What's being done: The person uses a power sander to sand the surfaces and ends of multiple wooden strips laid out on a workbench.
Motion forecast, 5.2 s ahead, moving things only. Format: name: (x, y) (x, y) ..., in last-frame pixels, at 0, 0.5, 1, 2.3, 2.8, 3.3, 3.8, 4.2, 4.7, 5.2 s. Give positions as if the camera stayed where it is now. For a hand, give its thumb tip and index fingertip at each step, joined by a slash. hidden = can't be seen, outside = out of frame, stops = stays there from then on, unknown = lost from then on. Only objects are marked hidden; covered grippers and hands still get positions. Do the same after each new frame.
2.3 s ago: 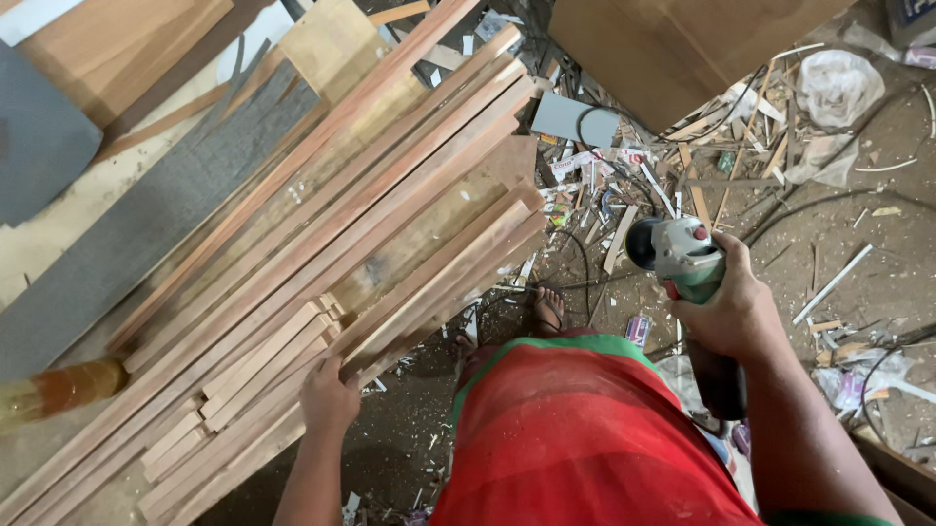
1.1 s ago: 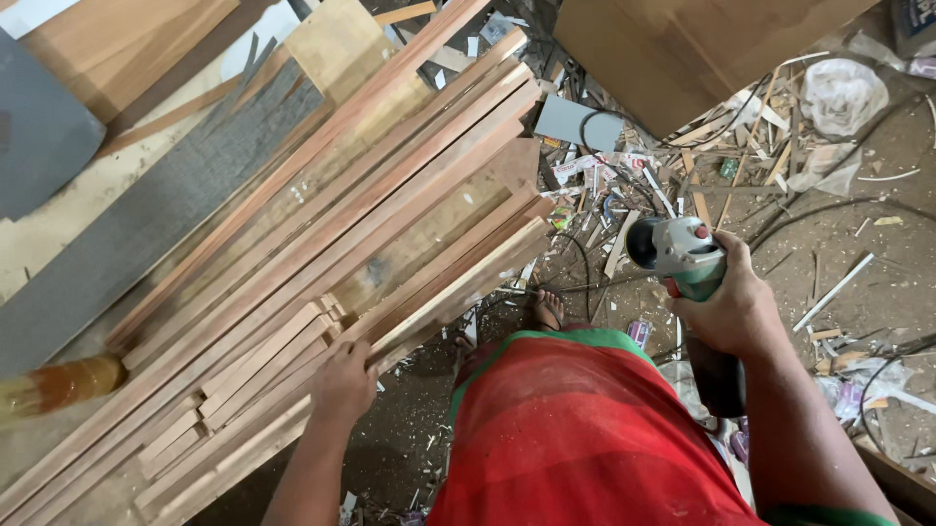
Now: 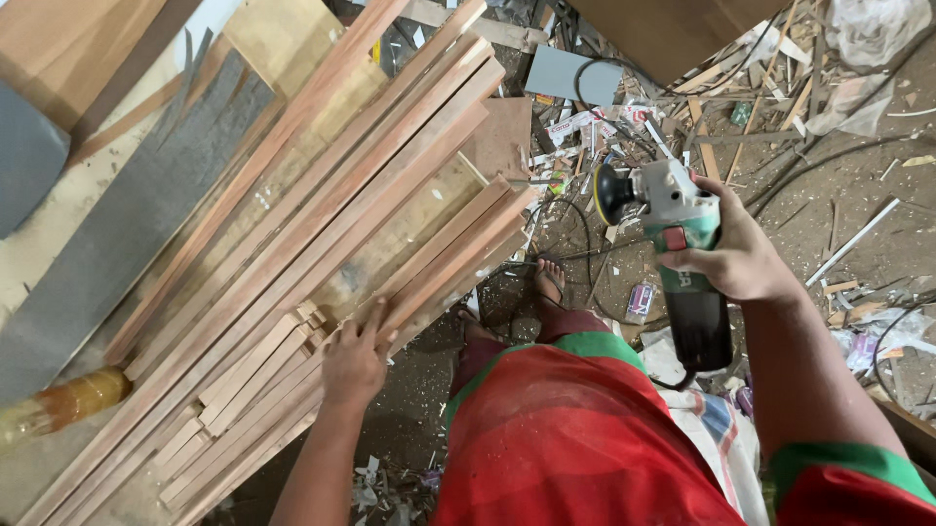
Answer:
medium-length reddish wooden strip: (358, 348) (371, 333) (389, 311) (386, 319) (327, 338) (283, 397) (246, 447) (312, 390) (310, 386) (325, 377)
left hand: (397, 332)/(382, 297) (436, 309)/(414, 285) (451, 285)/(430, 274) (429, 304)/(409, 290) (271, 409)/(268, 405) unknown
right hand: (668, 265)/(683, 185) (638, 240)/(620, 179) (624, 234)/(594, 169) (637, 236)/(620, 168) (672, 329)/(685, 291) (584, 431)/(601, 392) (583, 454)/(605, 415) (609, 436)/(629, 402) (603, 421)/(618, 390) (563, 422)/(577, 394)

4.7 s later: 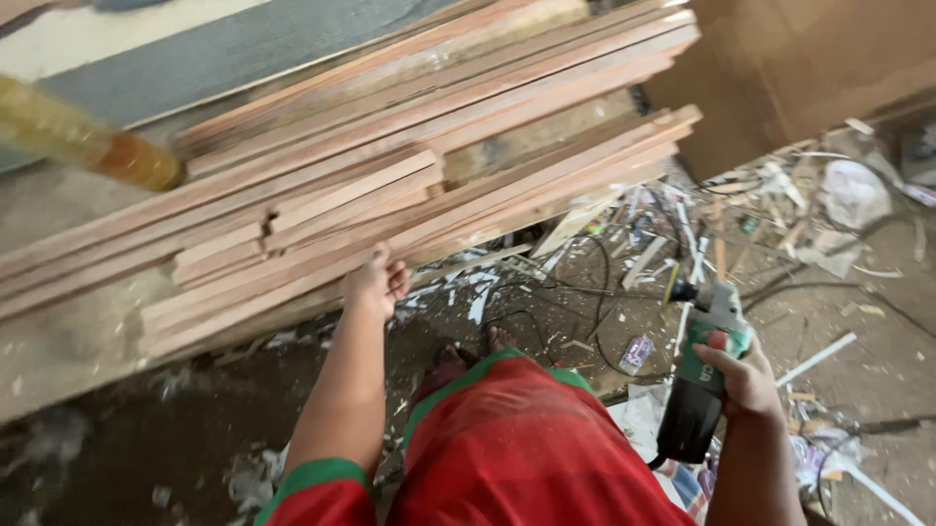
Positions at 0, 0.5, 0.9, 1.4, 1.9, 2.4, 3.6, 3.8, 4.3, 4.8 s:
medium-length reddish wooden strip: (414, 237) (445, 226) (417, 240) (291, 278) (253, 288) (246, 284) (252, 283) (253, 280) (300, 257) (334, 257)
left hand: (385, 244)/(395, 257) (357, 263)/(366, 298) (156, 361)/(139, 370) (149, 342)/(163, 335) (165, 338)/(175, 329) (165, 336)/(175, 329) (156, 336)/(167, 329) (155, 335)/(169, 330) (158, 345)/(166, 332) (162, 341)/(169, 339)
right hand: (700, 350)/(716, 328) (668, 335)/(684, 316) (599, 322)/(607, 312) (321, 369)/(342, 311) (158, 416)/(177, 339) (146, 418)/(157, 345) (151, 411)/(171, 343) (135, 415)/(148, 343) (191, 389)/(215, 319) (308, 321)/(338, 274)

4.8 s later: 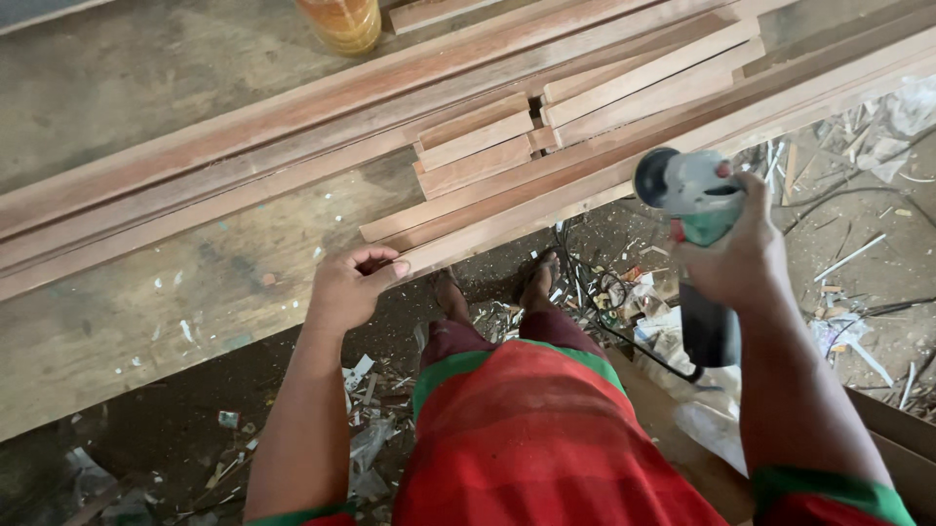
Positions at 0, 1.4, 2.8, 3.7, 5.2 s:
medium-length reddish wooden strip: (665, 158) (705, 131) (711, 134) (742, 126) (710, 139)
left hand: (405, 265)/(400, 261) (386, 270)/(380, 267) (676, 143)/(643, 131) (729, 123)/(675, 122) (704, 141)/(645, 132)
right hand: (671, 239)/(719, 180) (784, 214)/(791, 146) outside outside outside

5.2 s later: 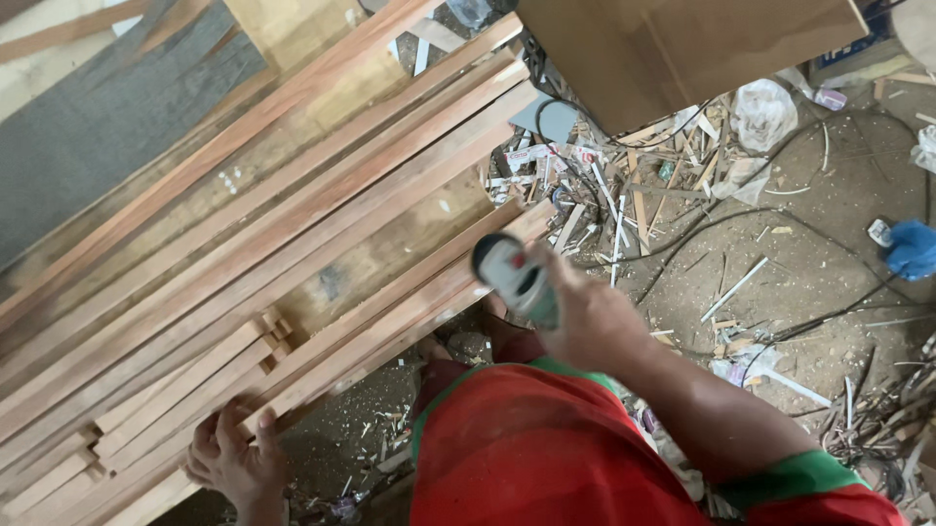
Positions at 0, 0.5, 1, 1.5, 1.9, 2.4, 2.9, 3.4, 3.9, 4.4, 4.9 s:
medium-length reddish wooden strip: (329, 373) (311, 383) (329, 369) (330, 361) (345, 352) stops
left hand: (271, 415)/(234, 405) (266, 417)/(234, 402) (268, 413)/(235, 402) (268, 412)/(233, 403) (439, 318)/(405, 294) (423, 312)/(401, 300) (440, 308)/(402, 300) (435, 312)/(397, 302) (436, 308)/(398, 300) (430, 312)/(392, 303) (419, 303)/(409, 297)
right hand: (545, 322)/(535, 246) (575, 299)/(583, 228) (498, 363)/(476, 287) (617, 283)/(655, 205) (656, 296)/(691, 235) (652, 295)/(682, 234) (654, 278)/(626, 218) (635, 266)/(608, 204) (635, 266)/(608, 203) (631, 264)/(604, 203) (653, 288)/(635, 236)

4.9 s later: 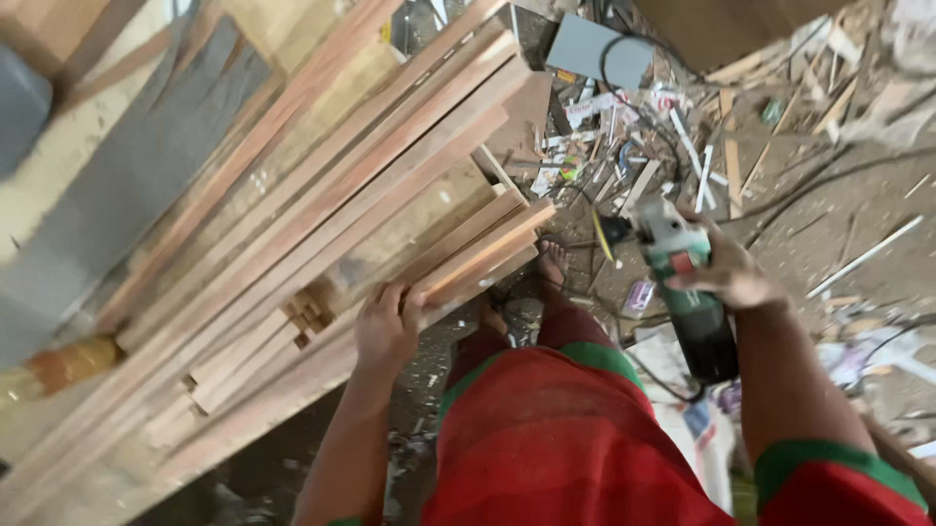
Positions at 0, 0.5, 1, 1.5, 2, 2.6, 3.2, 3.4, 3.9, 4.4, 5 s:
medium-length reddish wooden strip: (358, 330) (336, 333) (325, 345) (327, 328) stops
medium-length reddish wooden strip: hidden (352, 352) (352, 352) (367, 352) (340, 334) (340, 349) (333, 337) (342, 335) (326, 353) (298, 387) (213, 455)
left hand: (415, 295)/(411, 286) (417, 282)/(402, 270) (410, 301)/(390, 280) (364, 362)/(356, 358) (346, 342)/(331, 324) (361, 345)/(344, 333) (272, 398)/(259, 385) (272, 395)/(256, 377) (278, 402)/(263, 387) (198, 453)/(200, 438) (154, 485)/(163, 486)
right hand: (674, 283)/(661, 218) (682, 321)/(676, 267) (671, 321)/(659, 277) (696, 314)/(690, 285) (647, 365)/(640, 326) (549, 478)/(569, 438) (535, 516)/(550, 471) (529, 522)/(537, 485) outside/(487, 513) outside/(437, 513) outside/(192, 518)

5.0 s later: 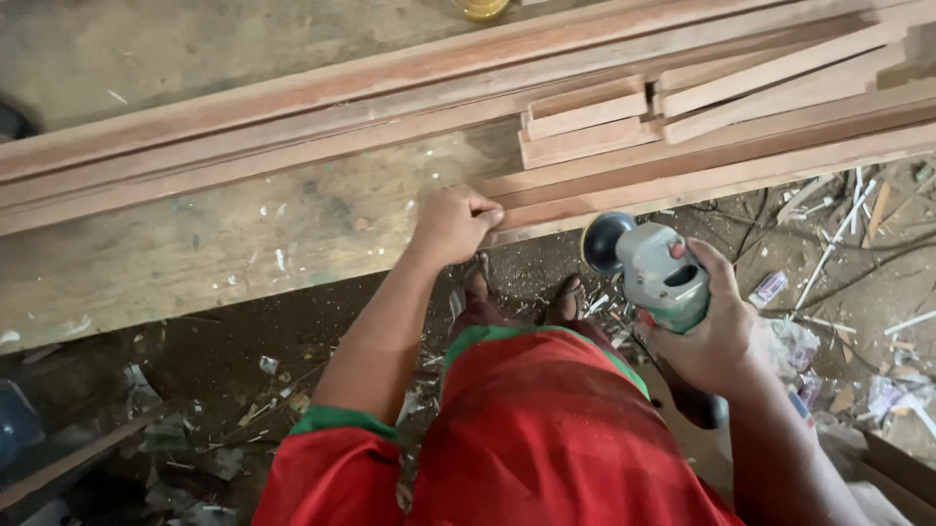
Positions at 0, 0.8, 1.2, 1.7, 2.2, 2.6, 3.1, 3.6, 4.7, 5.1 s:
medium-length reddish wooden strip: (717, 178) (684, 164) (714, 153) (691, 157) (720, 156) (763, 157) (798, 163) (803, 157) (794, 160) (759, 172)
left hand: (501, 214)/(503, 223) (493, 222)/(503, 217) (491, 219)/(502, 212) (491, 218)/(500, 213) (488, 226)/(497, 220) (488, 218)/(498, 212) (484, 218)/(493, 213) (482, 220)/(487, 215) (480, 223)/(477, 205) (468, 235)/(470, 215)
right hand: (646, 323)/(687, 245) (532, 325)/(546, 238) (587, 304)/(620, 225) (573, 304)/(603, 232) (537, 326)/(551, 241) (621, 300)/(661, 222) (768, 262)/(832, 203) (775, 274)/(789, 198) (898, 238)/(915, 158) outside

